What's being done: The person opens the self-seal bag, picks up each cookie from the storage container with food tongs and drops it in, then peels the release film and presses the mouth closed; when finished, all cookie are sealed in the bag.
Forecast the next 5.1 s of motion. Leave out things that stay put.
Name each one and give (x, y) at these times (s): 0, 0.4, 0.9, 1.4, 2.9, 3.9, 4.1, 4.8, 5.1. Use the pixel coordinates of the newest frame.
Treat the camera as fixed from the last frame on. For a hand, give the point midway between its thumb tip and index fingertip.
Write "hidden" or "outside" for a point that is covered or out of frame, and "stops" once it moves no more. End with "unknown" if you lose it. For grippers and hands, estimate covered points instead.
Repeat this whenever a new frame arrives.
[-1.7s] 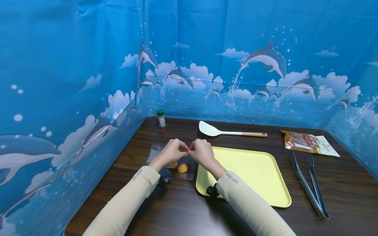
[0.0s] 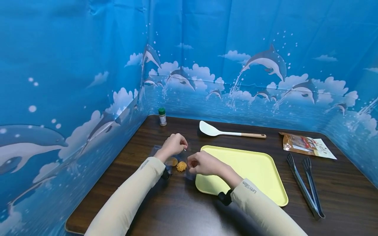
clear self-seal bag with cookies: (175, 163) (175, 163) (174, 164) (174, 164) (175, 164) (176, 156) (182, 155) (205, 142) (205, 151)
thin clear release film strip: (187, 156) (187, 175) (180, 209) (256, 174) hidden hidden hidden hidden hidden
left hand: (183, 147) (183, 147) (183, 149) (181, 152) (179, 149) (179, 140) (182, 137) (190, 122) (188, 134)
right hand: (186, 171) (185, 193) (179, 201) (253, 162) (253, 150) (191, 166) (201, 161) (223, 136) (221, 141)

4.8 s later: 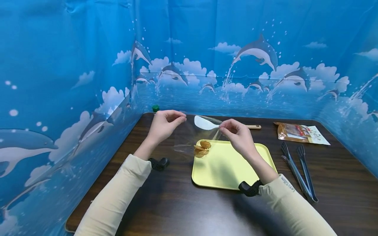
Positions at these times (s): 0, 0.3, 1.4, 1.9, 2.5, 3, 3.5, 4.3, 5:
clear self-seal bag with cookies: (198, 136) (199, 146) (199, 153) (200, 152) (201, 155) (198, 150) (178, 156) (180, 156) (181, 157)
left hand: (181, 118) (180, 130) (177, 138) (180, 139) (191, 143) (175, 137) (161, 140) (169, 153) (179, 142)
right hand: (215, 129) (214, 135) (215, 138) (214, 139) (205, 141) (214, 140) (195, 146) (192, 150) (245, 138)

